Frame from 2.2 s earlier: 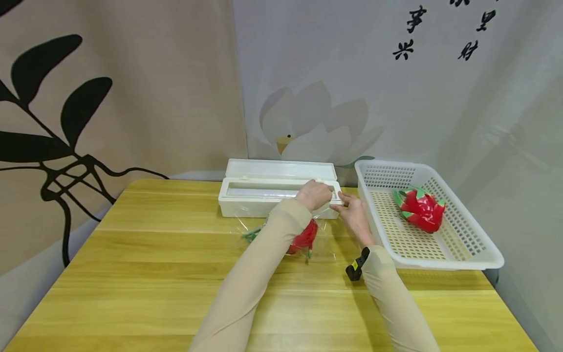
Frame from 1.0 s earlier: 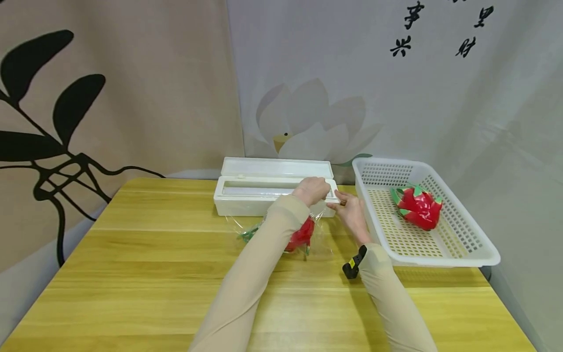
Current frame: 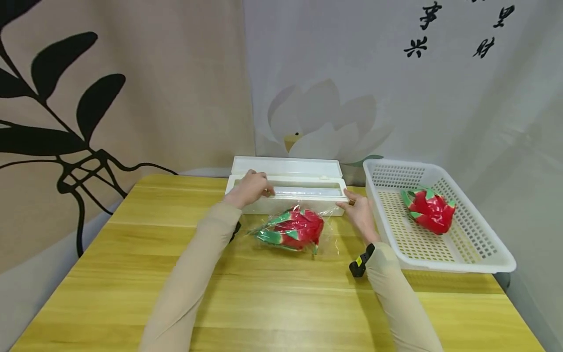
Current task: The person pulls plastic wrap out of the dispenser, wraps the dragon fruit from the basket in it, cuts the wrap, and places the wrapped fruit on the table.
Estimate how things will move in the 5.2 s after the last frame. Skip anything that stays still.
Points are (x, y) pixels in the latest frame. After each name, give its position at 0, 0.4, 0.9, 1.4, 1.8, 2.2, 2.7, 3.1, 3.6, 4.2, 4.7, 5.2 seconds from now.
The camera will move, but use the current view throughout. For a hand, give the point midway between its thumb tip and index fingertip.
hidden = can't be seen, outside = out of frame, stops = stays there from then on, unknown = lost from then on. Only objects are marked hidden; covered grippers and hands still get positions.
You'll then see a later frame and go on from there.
small green cutter slider: (265, 194) (232, 193) hidden hidden hidden (230, 192) stops
left hand: (267, 197) (236, 194) (227, 193) (239, 197) (243, 200) (252, 213) (268, 225) (271, 224) (270, 222) (264, 218) stops
right hand: (335, 195) (336, 195) (335, 195) (336, 195) (330, 199) (325, 211) (313, 224) (312, 227) (312, 225) (312, 229) (310, 223) (308, 231)

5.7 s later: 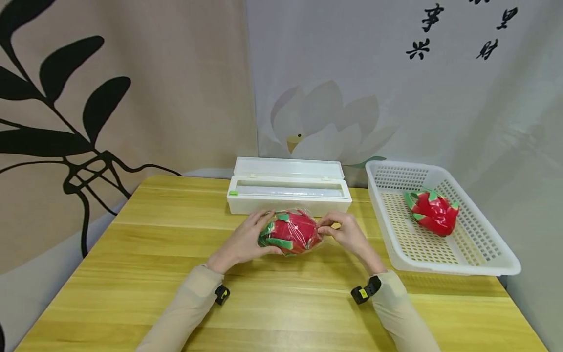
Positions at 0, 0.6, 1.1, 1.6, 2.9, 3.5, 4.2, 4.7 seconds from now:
left hand: (273, 230) (277, 232) (276, 235) (274, 232) (250, 222) (250, 241) (249, 243) (252, 238)
right hand: (313, 229) (315, 237) (315, 237) (311, 220) (299, 228) (299, 229) (300, 229) (304, 225)

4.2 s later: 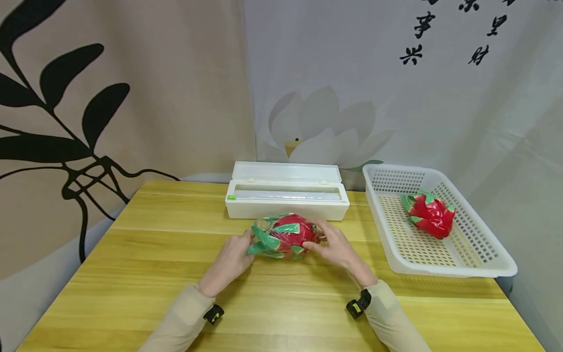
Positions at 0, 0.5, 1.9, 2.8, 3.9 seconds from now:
red and green dragon fruit: (284, 236) (286, 241) (289, 252) (283, 241) (289, 253)
clear plastic wrap sheet: (283, 236) (285, 241) (289, 253) (282, 241) (289, 253)
left hand: (248, 246) (250, 241) (279, 240) (290, 252) (298, 257)
right hand: (298, 232) (302, 228) (303, 232) (302, 240) (372, 219)

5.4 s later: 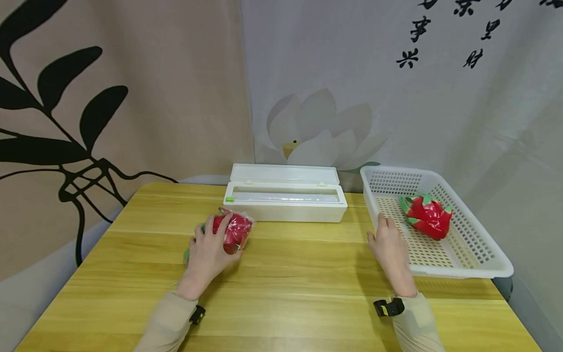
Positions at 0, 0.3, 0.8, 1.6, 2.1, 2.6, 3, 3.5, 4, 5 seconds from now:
red and green dragon fruit: (224, 234) (203, 230) (174, 225) (159, 223) (157, 227) stops
clear plastic wrap sheet: (224, 234) (203, 230) (174, 225) (159, 223) (156, 229) stops
left hand: (232, 232) (211, 227) (182, 221) (166, 214) (175, 209) (239, 191) (244, 196) (243, 194) stops
right hand: (370, 222) (370, 222) (370, 222) (370, 223) (369, 216) (327, 191) (319, 197) (322, 192) (320, 195) (321, 187)

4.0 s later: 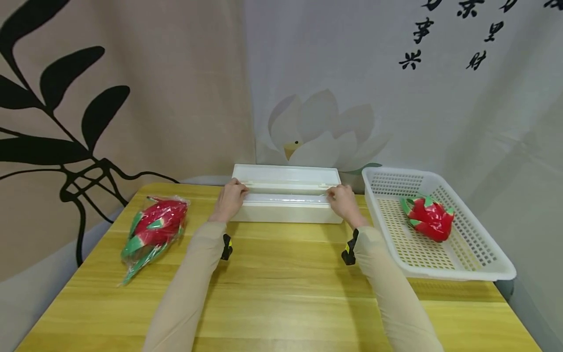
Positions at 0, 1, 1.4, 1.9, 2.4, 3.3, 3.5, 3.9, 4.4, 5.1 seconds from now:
clear plastic wrap sheet: (289, 198) (288, 194) (288, 192) (288, 190) (288, 185) (288, 180) (288, 179) (288, 175) (288, 172) (289, 167)
left hand: (244, 192) (243, 192) (243, 185) (242, 178) (239, 172) (238, 162) (238, 159) (236, 153) (235, 146) (234, 138)
right hand: (321, 196) (323, 188) (324, 184) (326, 179) (327, 172) (331, 165) (332, 163) (334, 158) (335, 152) (337, 144)

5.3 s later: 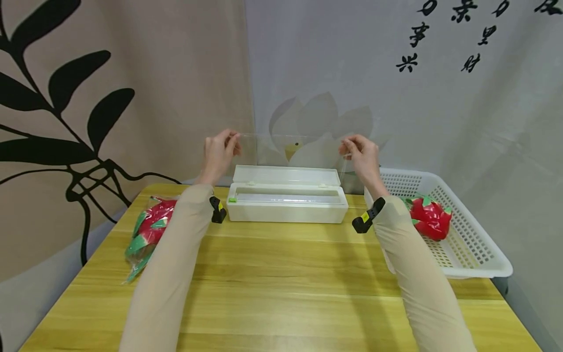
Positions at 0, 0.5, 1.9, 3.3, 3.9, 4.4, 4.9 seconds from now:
clear plastic wrap sheet: (289, 164) (290, 160) (291, 148) (291, 132) (292, 126) (292, 119) (293, 112)
left hand: (236, 136) (235, 129) (232, 106) (227, 78) (224, 64) (222, 53) (219, 42)
right hand: (338, 141) (340, 134) (346, 111) (354, 84) (359, 70) (363, 60) (369, 50)

